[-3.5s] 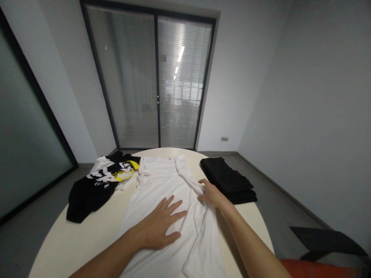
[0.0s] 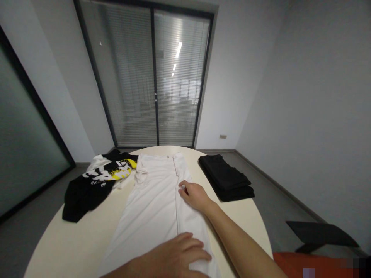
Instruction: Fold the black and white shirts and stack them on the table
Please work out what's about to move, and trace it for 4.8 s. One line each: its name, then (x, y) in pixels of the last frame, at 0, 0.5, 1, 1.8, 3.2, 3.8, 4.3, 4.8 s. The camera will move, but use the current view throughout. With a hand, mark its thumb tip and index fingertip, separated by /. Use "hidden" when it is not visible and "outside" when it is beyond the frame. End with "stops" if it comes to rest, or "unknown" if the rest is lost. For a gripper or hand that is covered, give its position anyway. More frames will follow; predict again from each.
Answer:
white T-shirt: (163, 205) (165, 205) (163, 203) (165, 201) (163, 194) (164, 196) (162, 197) (165, 196)
left hand: outside outside/(206, 253) (182, 257)/(196, 227) (180, 246)/(193, 219) (174, 233)/(184, 221) (174, 228)/(183, 211) (175, 238)/(182, 208) (179, 229)/(186, 203)
right hand: (180, 189)/(180, 186) (181, 192)/(183, 196) (178, 178)/(179, 176) (175, 178)/(174, 173) (187, 153)/(186, 153) (179, 154)/(180, 155) (173, 161)/(177, 159) (173, 163)/(180, 160)

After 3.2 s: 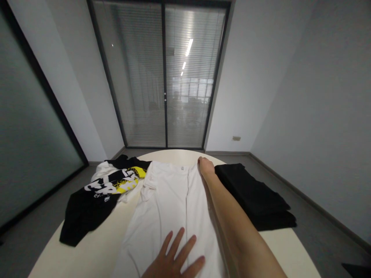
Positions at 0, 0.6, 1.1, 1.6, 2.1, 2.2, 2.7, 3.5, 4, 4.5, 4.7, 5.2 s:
white T-shirt: (174, 215) (175, 217) (174, 218) (177, 219) (180, 219) (180, 220) (181, 225) (186, 225) (189, 226) (190, 226) (191, 223) (192, 221)
left hand: (189, 276)/(203, 260) (190, 271)/(202, 247) outside/(200, 241) outside/(206, 236) (210, 262)/(210, 223) (210, 263)/(210, 224) (213, 258)/(204, 220) (184, 231)/(179, 208) (187, 234)/(183, 210) (177, 204)/(175, 193) (178, 190)/(173, 182) (154, 167)/(148, 162)
right hand: (202, 162)/(199, 162) (192, 163)/(193, 164) (185, 172)/(190, 168) (185, 173)/(192, 169) (196, 167)/(196, 165) (198, 170)/(199, 170) (193, 179)/(195, 175) (197, 182)/(197, 177) (200, 181)/(202, 176) (193, 184)/(195, 179) (193, 183)/(194, 179) (191, 185)/(193, 180)

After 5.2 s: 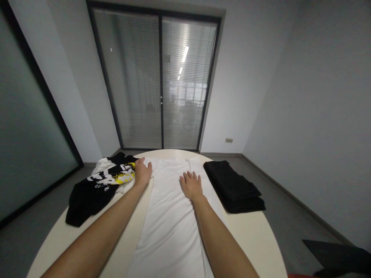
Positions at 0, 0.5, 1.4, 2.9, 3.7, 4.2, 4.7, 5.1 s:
left hand: (149, 162)/(144, 158) (146, 169)/(147, 159) unknown
right hand: (181, 177)/(183, 174) (182, 177)/(183, 174) (182, 178)/(183, 174) (181, 178)/(183, 174) (155, 184)/(159, 173) (152, 189)/(155, 175) (172, 169)/(170, 165) (166, 174)/(165, 168)

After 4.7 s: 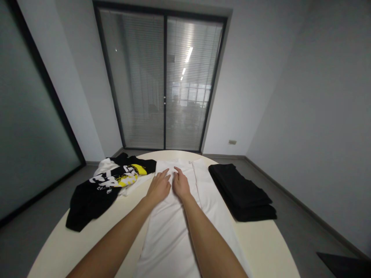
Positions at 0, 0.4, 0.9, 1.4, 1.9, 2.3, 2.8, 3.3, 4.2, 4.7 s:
left hand: (167, 182)/(171, 176) (164, 191)/(163, 181) (160, 192)/(159, 182) (160, 192)/(159, 182) (160, 192)/(159, 181) (161, 189)/(160, 181) (155, 188)/(158, 183) (156, 188)/(156, 183) (157, 187)/(157, 179) (157, 188)/(158, 179)
right hand: (176, 172)/(174, 167) (171, 177)/(169, 171) (169, 172)/(168, 167) (176, 169)/(175, 166) (162, 184)/(160, 178) (166, 178)/(163, 177) (163, 188)/(162, 182) (164, 186)/(163, 182) (163, 187)/(171, 175) (163, 186)/(169, 175)

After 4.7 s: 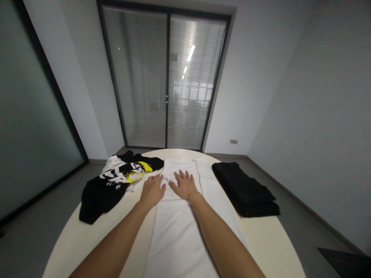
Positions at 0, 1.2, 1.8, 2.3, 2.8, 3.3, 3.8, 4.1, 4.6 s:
left hand: (164, 184)/(164, 176) (170, 181)/(172, 173) (173, 185)/(178, 176) (171, 185)/(177, 177) (182, 196)/(188, 189) (187, 202)/(195, 200) (187, 204)/(190, 197) (181, 196)/(183, 191) (177, 192)/(178, 195)
right hand: (170, 182)/(175, 173) (178, 176)/(175, 173) (170, 169)/(172, 172) (179, 168)/(178, 166) (184, 169)/(186, 162) (186, 170)/(189, 159) (195, 176)/(195, 171) (190, 182)/(196, 173) (190, 185)/(194, 175)

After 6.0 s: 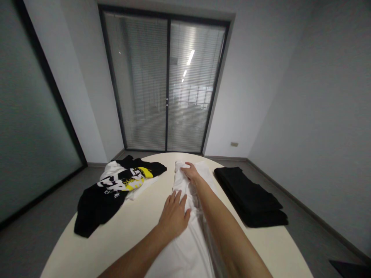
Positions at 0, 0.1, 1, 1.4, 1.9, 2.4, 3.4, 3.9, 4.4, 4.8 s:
white T-shirt: (194, 215) (194, 215) (195, 214) (194, 215) (198, 221) (199, 224) stops
left hand: (189, 209)/(187, 196) (189, 209)/(187, 196) (188, 207)/(185, 195) (183, 206)/(180, 199) (166, 227)/(165, 225) (178, 223)/(175, 224) (173, 227)/(171, 228) (172, 258)/(174, 234) outside/(194, 268) outside
right hand: (181, 168)/(185, 163) (180, 169)/(184, 161) (191, 177)/(196, 175) (193, 175)/(196, 173) (193, 207)/(196, 195) (191, 225)/(189, 208) outside (198, 233)/(194, 231) (202, 228)/(197, 225) (201, 226)/(196, 222)

